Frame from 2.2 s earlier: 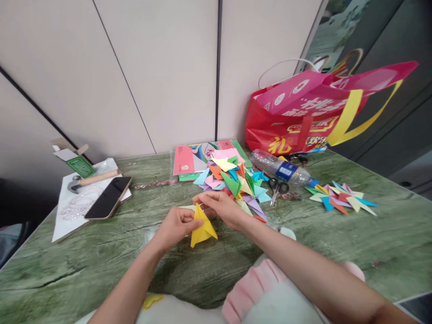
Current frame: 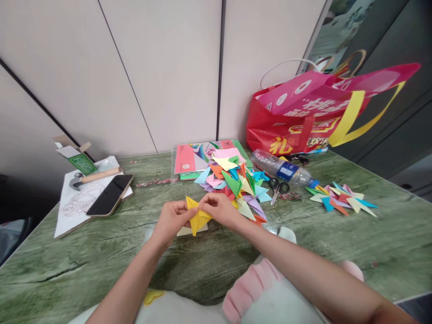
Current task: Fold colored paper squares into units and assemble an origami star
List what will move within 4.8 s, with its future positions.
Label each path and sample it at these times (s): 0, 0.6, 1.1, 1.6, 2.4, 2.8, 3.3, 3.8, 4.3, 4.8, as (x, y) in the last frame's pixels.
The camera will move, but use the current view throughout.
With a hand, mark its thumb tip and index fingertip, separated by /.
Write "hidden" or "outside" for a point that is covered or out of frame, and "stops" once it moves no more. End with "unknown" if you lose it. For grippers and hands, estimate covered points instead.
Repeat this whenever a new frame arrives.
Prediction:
bright yellow folded origami paper: (196, 216) (178, 199) (189, 205) (191, 208) (191, 208) (191, 208) (193, 206) (190, 207) (190, 209) (194, 213)
left hand: (202, 211)/(201, 210) (180, 194)/(179, 198) (193, 202)/(193, 202) (194, 200)/(196, 205) (194, 200)/(196, 206) (192, 200)/(195, 205) (193, 199)/(196, 204) (191, 197)/(195, 205) (193, 201)/(192, 202) (197, 206)/(192, 206)
right hand: (200, 207)/(200, 209) (204, 203)/(204, 206) (198, 208)/(197, 202) (197, 212)/(196, 204) (197, 213)/(196, 204) (196, 208)/(196, 203) (200, 198)/(199, 200) (197, 210)/(196, 203) (196, 209)/(196, 204) (197, 204)/(196, 206)

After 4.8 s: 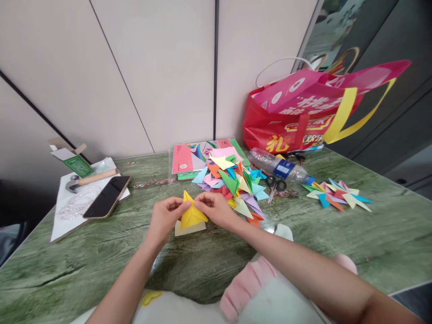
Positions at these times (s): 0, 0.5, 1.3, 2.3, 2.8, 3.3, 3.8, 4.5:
bright yellow folded origami paper: (191, 213) (191, 215) (190, 212) (191, 208) (199, 202) stops
left hand: (194, 205)/(190, 205) (196, 209)/(187, 207) (196, 206)/(188, 206) (193, 208)/(189, 207) (191, 205)/(187, 200) (183, 203)/(189, 206) (183, 205)/(188, 205) (188, 204)/(185, 201)
right hand: (194, 204)/(194, 206) (193, 206)/(195, 201) (193, 204)/(195, 204) (190, 214)/(192, 209) (194, 206)/(195, 205) stops

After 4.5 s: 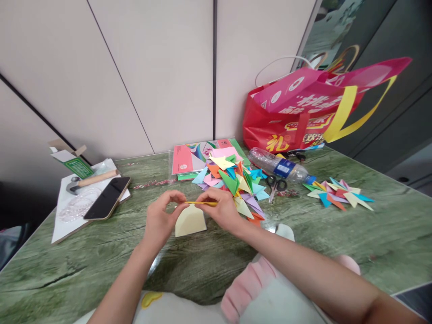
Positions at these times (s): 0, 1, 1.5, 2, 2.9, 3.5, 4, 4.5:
left hand: (188, 204)/(185, 201) (188, 202)/(186, 202) (188, 204)/(187, 196) (190, 206)/(187, 195) (193, 205)/(192, 204) (192, 204)/(190, 206) (194, 203)/(194, 205) (191, 201)/(191, 202)
right hand: (196, 204)/(197, 206) (192, 213)/(191, 205) (194, 215)/(191, 200) (193, 218)/(191, 203) (197, 208)/(196, 204) (194, 210)/(194, 206) (198, 208)/(197, 208) (194, 209)/(194, 205)

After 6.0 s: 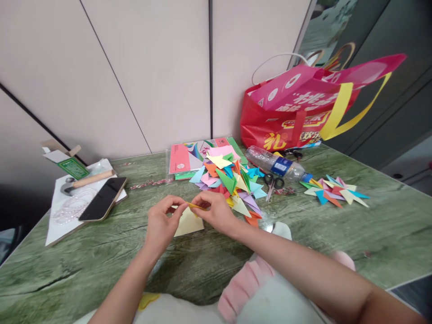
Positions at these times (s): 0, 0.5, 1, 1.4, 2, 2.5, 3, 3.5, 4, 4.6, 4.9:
bright yellow folded origami paper: (194, 206) (194, 220) (187, 208) (182, 208) (185, 210) (186, 211) (186, 209) (190, 200) (191, 199) (191, 197) (193, 201)
left hand: (188, 205)/(187, 207) (191, 206)/(190, 211) (190, 203)/(191, 206) (184, 200)/(186, 206) (190, 207)/(190, 207) (192, 211)/(191, 209) (194, 215)/(192, 210) (197, 212)/(196, 204) (193, 204)/(195, 209) (196, 209)/(195, 210) (199, 211)/(197, 212)
right hand: (192, 208)/(192, 209) (188, 215)/(194, 207) (191, 207)/(189, 204) (197, 207)/(186, 204) (193, 208)/(190, 208) (193, 211)/(191, 207) (192, 212)/(194, 207) (195, 203)/(199, 196) (192, 206)/(195, 206) (192, 202)/(194, 203) (191, 205)/(192, 206)

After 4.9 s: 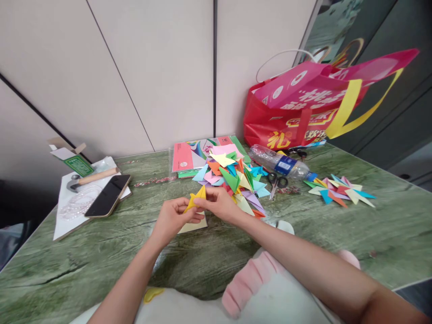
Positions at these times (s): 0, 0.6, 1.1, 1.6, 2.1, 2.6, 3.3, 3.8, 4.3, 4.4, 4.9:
bright yellow folded origami paper: (196, 198) (200, 203) (192, 197) (196, 196) (193, 199) (195, 209) (197, 210) (191, 206) (190, 210) (190, 209) (190, 203)
left hand: (203, 209)/(200, 209) (211, 214)/(208, 217) (201, 207)/(203, 204) (203, 212)/(210, 199) (197, 214)/(202, 196) (199, 204)/(195, 193) (195, 203)/(188, 199) (189, 197)/(182, 196) (195, 201)/(191, 199) (194, 199)/(192, 198) (197, 202)/(197, 194)
right hand: (195, 202)/(196, 203) (193, 202)/(200, 209) (197, 199)/(199, 200) (202, 191)/(203, 194) (199, 191)/(196, 196) (199, 202)/(192, 202) (198, 195)/(197, 198) (198, 195)/(195, 193) (194, 206)/(193, 196) (194, 205)/(194, 199) (196, 201)/(197, 199)

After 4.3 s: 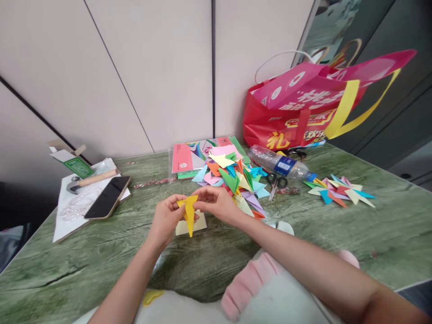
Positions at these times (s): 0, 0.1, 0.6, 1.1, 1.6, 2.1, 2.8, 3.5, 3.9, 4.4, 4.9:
bright yellow folded origami paper: (190, 211) (190, 210) (190, 204) (189, 204) (188, 201) (192, 193) (194, 193) (192, 196) (194, 195) (193, 198) (197, 199)
right hand: (194, 207)/(193, 197) (194, 206)/(193, 199) (195, 202)/(196, 199) (196, 202)/(195, 199) (196, 196)/(195, 202) (197, 200)/(195, 195) stops

